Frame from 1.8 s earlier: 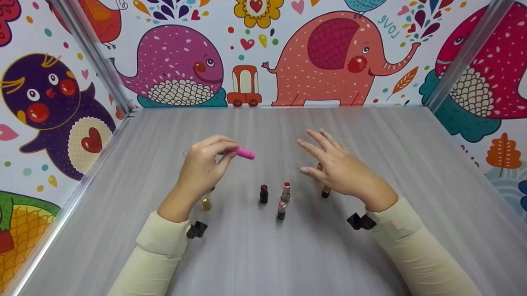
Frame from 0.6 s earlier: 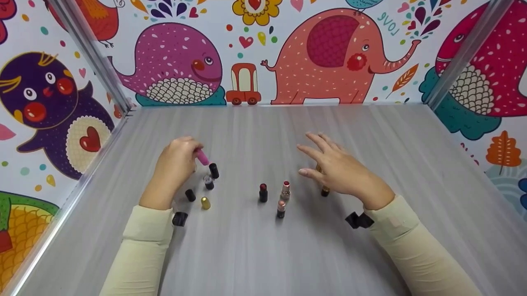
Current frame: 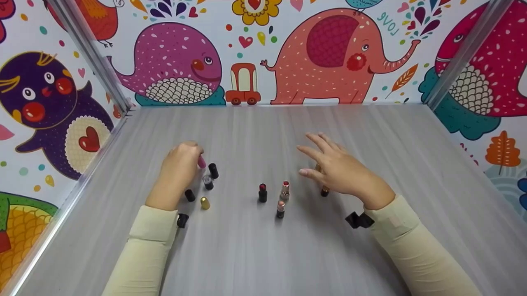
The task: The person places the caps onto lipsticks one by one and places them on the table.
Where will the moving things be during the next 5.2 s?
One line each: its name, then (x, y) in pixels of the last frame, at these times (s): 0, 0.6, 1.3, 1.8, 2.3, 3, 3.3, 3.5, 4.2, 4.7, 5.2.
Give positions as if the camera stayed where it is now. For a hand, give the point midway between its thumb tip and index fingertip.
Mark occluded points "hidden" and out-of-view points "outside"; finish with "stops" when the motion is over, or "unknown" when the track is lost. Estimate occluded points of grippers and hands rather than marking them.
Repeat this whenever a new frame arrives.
left hand: (200, 165) (202, 169) (202, 168) (202, 166) (205, 162) (213, 173) (217, 175) stops

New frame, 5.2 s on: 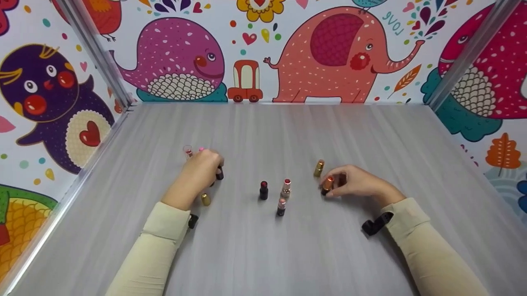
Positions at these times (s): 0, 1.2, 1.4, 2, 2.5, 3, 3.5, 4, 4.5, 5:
long black lipstick cap: (220, 173) (220, 173) (221, 173) (220, 173) (221, 173) (221, 173) (221, 173) (242, 146) (262, 154) (277, 167)
black and copper lipstick: (327, 186) (331, 186) (331, 186) (337, 180) (335, 163) (319, 165) (312, 169) (314, 168) (312, 172) (310, 174)
left hand: (219, 172) (220, 173) (220, 173) (219, 172) (220, 172) (220, 173) (218, 174) (239, 148) (256, 156) (271, 170)
right hand: (324, 195) (327, 196) (328, 196) (334, 193) (333, 175) (317, 175) (312, 178) (313, 177) (310, 179) (308, 182)

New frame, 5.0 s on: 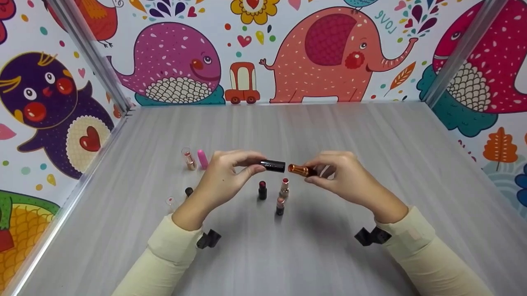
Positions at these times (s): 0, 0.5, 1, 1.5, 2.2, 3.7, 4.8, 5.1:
long black lipstick cap: (273, 166) (276, 171) (278, 173) (280, 174) (278, 171) (280, 175) stops
left hand: (266, 169) (271, 173) (273, 176) (275, 178) (273, 174) (276, 180) stops

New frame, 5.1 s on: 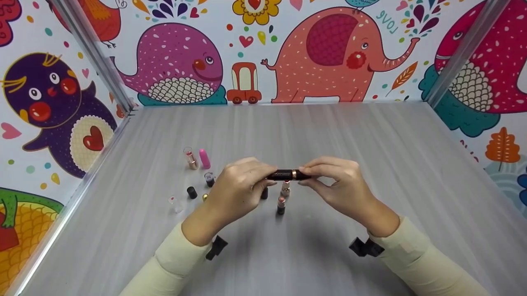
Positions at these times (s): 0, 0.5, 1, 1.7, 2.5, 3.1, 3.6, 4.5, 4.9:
long black lipstick cap: (281, 174) (282, 175) (281, 174) (283, 174) (279, 171) (264, 161) (241, 148) (220, 155) (217, 157)
black and copper lipstick: (301, 174) (300, 175) (300, 174) (300, 174) (300, 172) (281, 167) (253, 154) (224, 161) (220, 164)
left hand: (278, 179) (278, 179) (277, 179) (277, 179) (276, 173) (263, 163) (243, 150) (220, 153) (217, 155)
right hand: (300, 181) (300, 182) (299, 182) (298, 181) (297, 178) (296, 172) (306, 155) (306, 159) (315, 155)

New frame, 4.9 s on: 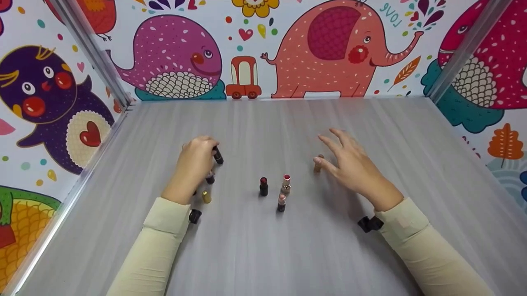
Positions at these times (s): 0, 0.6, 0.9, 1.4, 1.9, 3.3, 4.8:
left hand: (217, 151) (216, 153) (215, 154) (216, 154) (217, 149) (216, 177) (210, 171)

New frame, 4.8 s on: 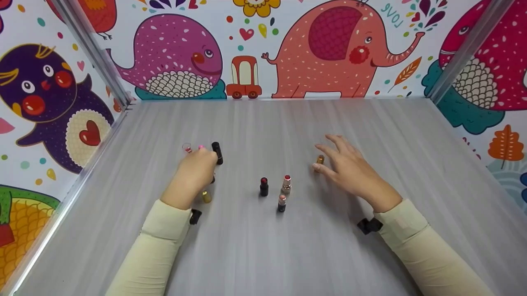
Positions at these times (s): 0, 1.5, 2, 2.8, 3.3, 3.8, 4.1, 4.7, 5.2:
clear and black lipstick cap: (212, 178) (229, 153) (240, 152) (248, 157) stops
left hand: (210, 171) (227, 159) (239, 158) (247, 163) stops
right hand: (314, 160) (314, 161) (314, 161) (292, 179) (284, 190) (277, 185) (270, 185) (264, 193) (265, 193)

